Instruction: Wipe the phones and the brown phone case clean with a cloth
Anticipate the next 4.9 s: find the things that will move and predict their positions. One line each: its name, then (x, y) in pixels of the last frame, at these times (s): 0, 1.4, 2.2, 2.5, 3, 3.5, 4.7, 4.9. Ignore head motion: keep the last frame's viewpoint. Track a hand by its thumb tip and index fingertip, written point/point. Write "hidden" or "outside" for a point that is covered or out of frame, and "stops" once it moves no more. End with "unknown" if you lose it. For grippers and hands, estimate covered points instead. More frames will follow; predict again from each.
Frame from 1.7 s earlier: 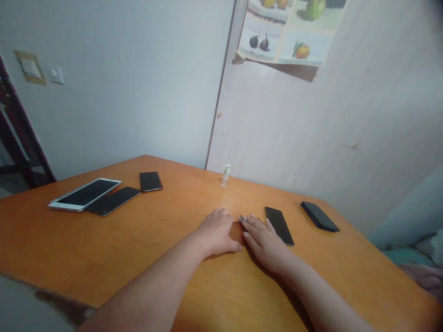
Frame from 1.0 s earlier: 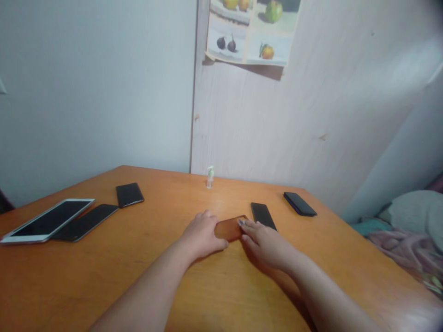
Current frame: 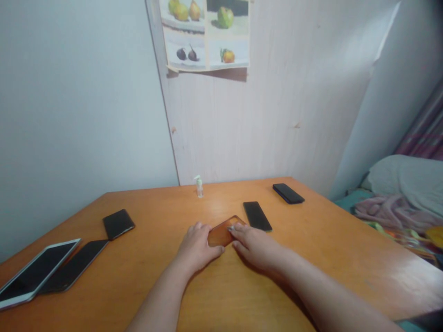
translucent brown phone case: (226, 232) (232, 225) (230, 230) (233, 224) (233, 220) (221, 208) (228, 206) (229, 207)
small gray cleaning cloth: (233, 229) (249, 210) (235, 219) (247, 208) (256, 201) (250, 209) (235, 222) (235, 220)
left hand: (221, 248)/(214, 236) (223, 233)/(221, 228) (226, 234)/(226, 237) (223, 230)/(222, 233) (218, 224)/(217, 227) (207, 214)/(203, 216) (218, 219)/(214, 223) (219, 220)/(215, 225)
right hand: (235, 245)/(228, 234) (252, 208)/(249, 211) (239, 218)/(238, 226) (247, 210)/(245, 217) (257, 198)/(257, 210) (252, 202)/(251, 213) (239, 214)/(236, 227) (240, 212)/(236, 224)

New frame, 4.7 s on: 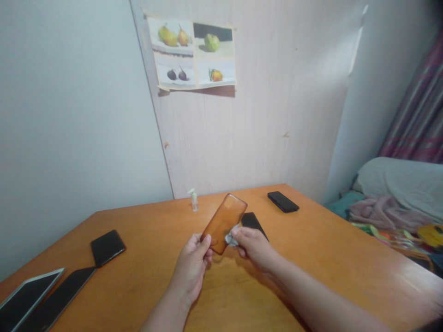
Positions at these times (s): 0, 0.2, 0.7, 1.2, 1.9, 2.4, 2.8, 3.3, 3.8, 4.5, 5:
translucent brown phone case: (224, 222) (224, 223) (223, 221) (227, 225) (227, 219) (214, 232) (209, 237) (209, 237) (210, 239) (215, 240) (213, 241)
small gray cleaning cloth: (231, 239) (231, 237) (222, 255) (228, 249) (229, 246) (231, 257) (227, 255) (227, 256) (229, 260) stops
left hand: (213, 237)/(210, 241) (214, 238)/(211, 243) (215, 238)/(211, 242) (217, 240)/(214, 244) (220, 241)/(215, 239) (229, 246)/(221, 235) (209, 233)/(218, 241) (209, 233)/(220, 243) (209, 233)/(221, 245) (212, 235)/(226, 248) (212, 235)/(225, 248)
right hand: (234, 230)/(232, 244) (236, 228)/(233, 241) (224, 246)/(222, 256) (228, 239)/(229, 247) (226, 244)/(225, 250) (226, 261)/(230, 267) (223, 263)/(225, 268) (221, 267)/(228, 262) (220, 271)/(231, 267) (222, 274)/(232, 268) (221, 276)/(231, 269)

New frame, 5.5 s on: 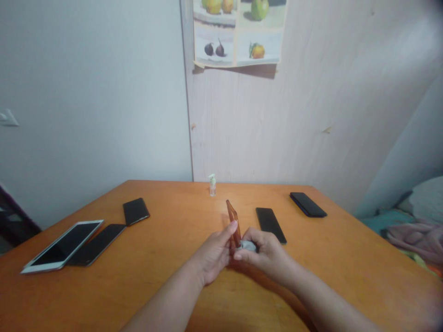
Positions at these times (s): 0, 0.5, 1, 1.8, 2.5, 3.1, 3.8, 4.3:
translucent brown phone case: (235, 227) (233, 225) (230, 226) (246, 232) (249, 236) (240, 225) (236, 245) (236, 245)
small gray cleaning cloth: (247, 246) (247, 247) (246, 241) (252, 234) (261, 230) (261, 223) (249, 230) (240, 230)
left hand: (233, 223)/(244, 238) (232, 223)/(243, 237) (226, 219)/(239, 232) (250, 242)/(249, 236) (252, 250)/(251, 239) (239, 243)/(230, 223) (242, 236)/(236, 227) (230, 227)/(226, 222)
right hand: (235, 258)/(245, 255) (235, 259)/(245, 255) (239, 247)/(249, 248) (249, 230)/(251, 236) (257, 226)/(260, 231) (261, 221)/(263, 226) (253, 230)/(250, 228) (249, 230)/(250, 227)

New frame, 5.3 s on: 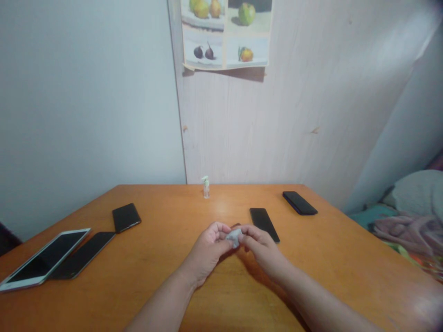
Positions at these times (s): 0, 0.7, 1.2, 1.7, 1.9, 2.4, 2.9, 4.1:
translucent brown phone case: (230, 249) (230, 249) (230, 249) (230, 249) (230, 249) (220, 252) (223, 276) hidden
small gray cleaning cloth: (234, 238) (234, 236) (236, 238) (245, 227) (247, 229) (242, 233) (245, 231) (246, 291)
left hand: (237, 243)/(231, 235) (235, 238)/(231, 238) (241, 244)/(236, 241) (218, 231)/(215, 226) (216, 235)/(215, 229) (221, 241)/(218, 234) (227, 267)/(222, 243) outside/(202, 309)
right hand: (240, 236)/(235, 236) (240, 235)/(241, 245) (237, 234)/(235, 232) (247, 224)/(247, 230) (250, 227)/(249, 232) (244, 234)/(245, 237) (248, 229)/(247, 232) (249, 294)/(252, 299)

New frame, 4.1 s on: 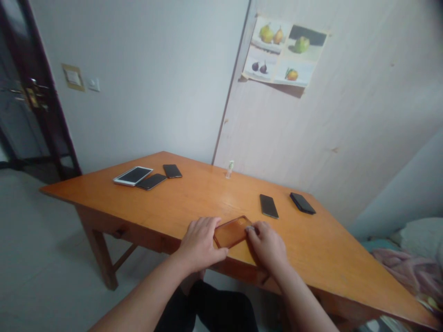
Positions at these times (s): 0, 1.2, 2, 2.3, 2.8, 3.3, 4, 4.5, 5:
translucent brown phone case: (232, 232) (252, 239) (256, 240) (258, 236) (258, 234) (252, 239) (253, 237) stops
small gray cleaning cloth: (248, 229) (275, 237) (243, 238) (234, 234) (235, 231) (262, 229) (261, 238) (281, 243) (264, 245)
left hand: (223, 250)/(222, 224) (244, 258)/(240, 228) (243, 253)/(233, 236) (241, 250)/(233, 238) (243, 252)/(233, 237) stops
right hand: (250, 230)/(250, 235) (274, 236)/(276, 244) (247, 236)/(250, 242) (240, 232)/(243, 238) (241, 229)/(244, 235) (266, 229)/(267, 235) (265, 238)/(267, 246) (280, 244)/(281, 253) (266, 247)/(268, 255)

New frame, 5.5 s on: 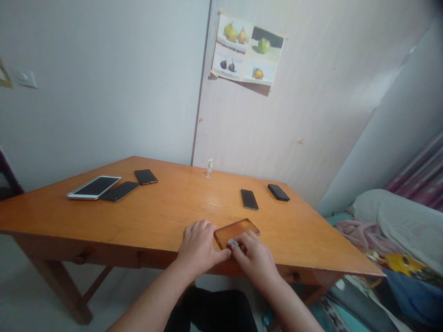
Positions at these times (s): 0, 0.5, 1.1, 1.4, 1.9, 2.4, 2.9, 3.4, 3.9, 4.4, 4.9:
translucent brown phone case: (235, 232) (234, 233) (234, 234) (234, 234) (232, 229) (230, 217) (227, 221) (230, 225) (233, 228) (234, 232) (226, 210)
small gray cleaning cloth: (233, 243) (234, 236) (245, 218) (256, 227) (266, 231) (265, 231) (262, 231) (263, 229) (263, 230) (264, 231) (262, 225)
left hand: (228, 251)/(217, 235) (228, 251)/(217, 235) (227, 251)/(217, 236) (227, 250)/(217, 235) (223, 242)/(213, 227) (215, 224)/(211, 235) (224, 235)/(212, 221) (225, 239)/(214, 222) (226, 248)/(222, 228) (218, 246)/(218, 221) (217, 220)/(216, 201)
right hand: (239, 240)/(240, 244) (237, 235)/(240, 240) (245, 218)/(247, 223) (259, 227)/(261, 234) (268, 232)/(267, 237) (268, 232)/(266, 239) (265, 232)/(263, 239) (264, 230)/(263, 236) (265, 231)/(263, 236) (265, 234)/(263, 231) (264, 225)/(262, 227)

